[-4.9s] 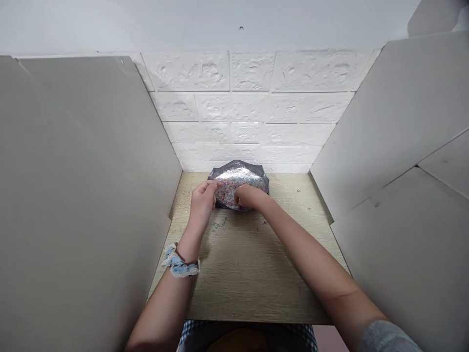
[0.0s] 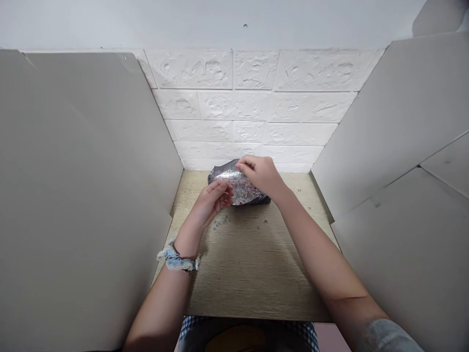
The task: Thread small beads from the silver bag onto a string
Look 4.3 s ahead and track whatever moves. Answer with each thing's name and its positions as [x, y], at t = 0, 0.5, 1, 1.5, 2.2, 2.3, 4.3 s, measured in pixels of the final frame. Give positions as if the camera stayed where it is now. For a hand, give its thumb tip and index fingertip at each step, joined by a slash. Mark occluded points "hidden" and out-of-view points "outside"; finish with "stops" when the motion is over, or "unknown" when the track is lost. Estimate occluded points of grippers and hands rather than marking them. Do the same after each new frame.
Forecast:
thin string with small beads: [228, 183] [226, 187] [223, 191] [219, 190] [204, 187] [203, 186] [211, 181]
left hand: [228, 184]/[230, 189] [222, 187]/[228, 193] [200, 186]/[213, 190] [196, 183]/[208, 189] [195, 174]/[206, 189] [196, 174]/[205, 191] [211, 176]/[213, 181]
right hand: [238, 166]/[238, 172] [271, 158]/[271, 164] [285, 163]/[283, 166] [301, 165]/[299, 167] [301, 156]/[298, 159] [299, 151]/[296, 155] unknown

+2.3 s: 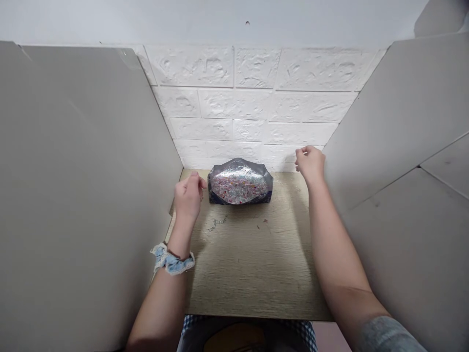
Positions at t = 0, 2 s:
thin string with small beads: [203, 185] [211, 180]
left hand: [196, 173]/[205, 189] [211, 175]/[212, 180]

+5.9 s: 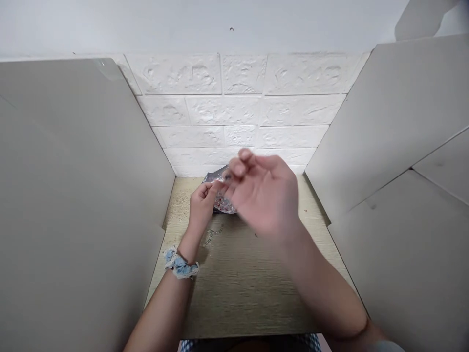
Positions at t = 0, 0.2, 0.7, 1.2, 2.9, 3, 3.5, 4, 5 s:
thin string with small beads: [215, 188] [219, 187] [217, 189] [202, 188] [221, 185] [219, 187] stops
left hand: [217, 186]/[218, 190] [220, 182]/[220, 188] [218, 184]/[219, 189] [198, 179]/[199, 183] [222, 181]/[222, 185] [221, 183]/[221, 187] [222, 187]/[222, 192] stops
right hand: [252, 164]/[241, 168] [241, 187]/[238, 188] [242, 194]/[239, 195] [242, 195]/[238, 195] [232, 197]/[228, 198] [232, 200]/[228, 202] [237, 196]/[230, 199] [238, 201]/[232, 203] [236, 200]/[232, 198]

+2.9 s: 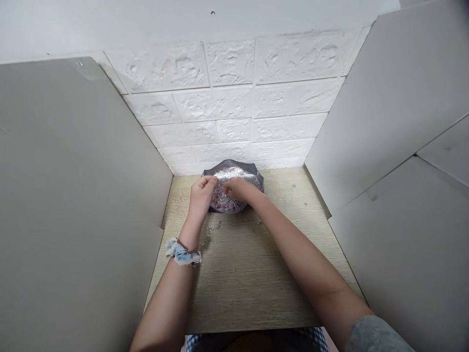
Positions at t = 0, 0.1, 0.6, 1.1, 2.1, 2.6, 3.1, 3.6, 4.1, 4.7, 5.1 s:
left hand: [217, 179]/[217, 183] [216, 181]/[217, 185] [216, 185]/[218, 189] [216, 185]/[217, 190] [216, 185]/[218, 189] [218, 184]/[221, 187] [220, 186]/[222, 191] [218, 186]/[221, 191] [218, 187]/[220, 192] [219, 186]/[222, 192] [212, 184]/[218, 189]
right hand: [230, 193]/[226, 195] [229, 196]/[226, 199] [234, 193]/[228, 196] [236, 198]/[230, 200] [233, 196]/[230, 195] [222, 181]/[220, 181] [219, 183]/[218, 183] [219, 183]/[218, 183] [218, 184]/[217, 183] [219, 187]/[220, 186] [215, 184]/[217, 186]

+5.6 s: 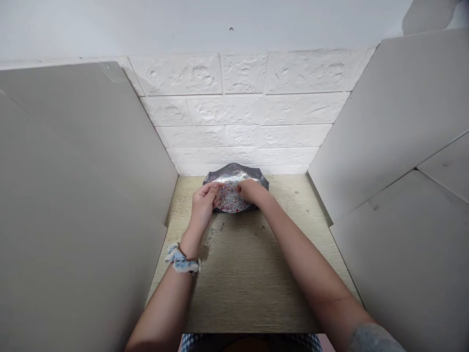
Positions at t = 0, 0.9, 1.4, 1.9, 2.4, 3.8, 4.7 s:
left hand: [219, 185]/[223, 186] [212, 186]/[216, 188] [213, 184]/[218, 184] [217, 184]/[219, 182] [219, 185]/[222, 185] [224, 188]/[225, 196] [223, 186]/[227, 190]
right hand: [242, 193]/[238, 196] [242, 197]/[238, 199] [236, 197]/[232, 199] [233, 196]/[232, 199] [233, 199]/[231, 203] [222, 184]/[221, 184] [221, 182]/[222, 187]

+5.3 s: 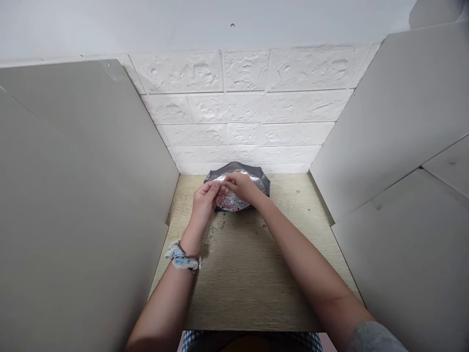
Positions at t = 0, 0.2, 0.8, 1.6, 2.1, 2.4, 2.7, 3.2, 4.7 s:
thin string with small beads: [221, 186] [216, 187] [222, 188] [222, 188] [222, 188] [222, 188] [221, 188] [221, 188] [210, 186]
left hand: [220, 184]/[221, 186] [218, 185]/[218, 186] [224, 186]/[225, 192] [224, 187]/[225, 196] [223, 187]/[225, 195] [223, 187]/[225, 195] [223, 187]/[225, 194] [225, 187]/[226, 195] [210, 181]/[214, 186]
right hand: [226, 183]/[226, 188] [233, 194]/[231, 199] [224, 182]/[225, 188] [224, 183]/[223, 182] [223, 184]/[223, 183] [223, 185]/[223, 183] [223, 188]/[222, 186] [223, 189]/[222, 188] [233, 193]/[226, 195]

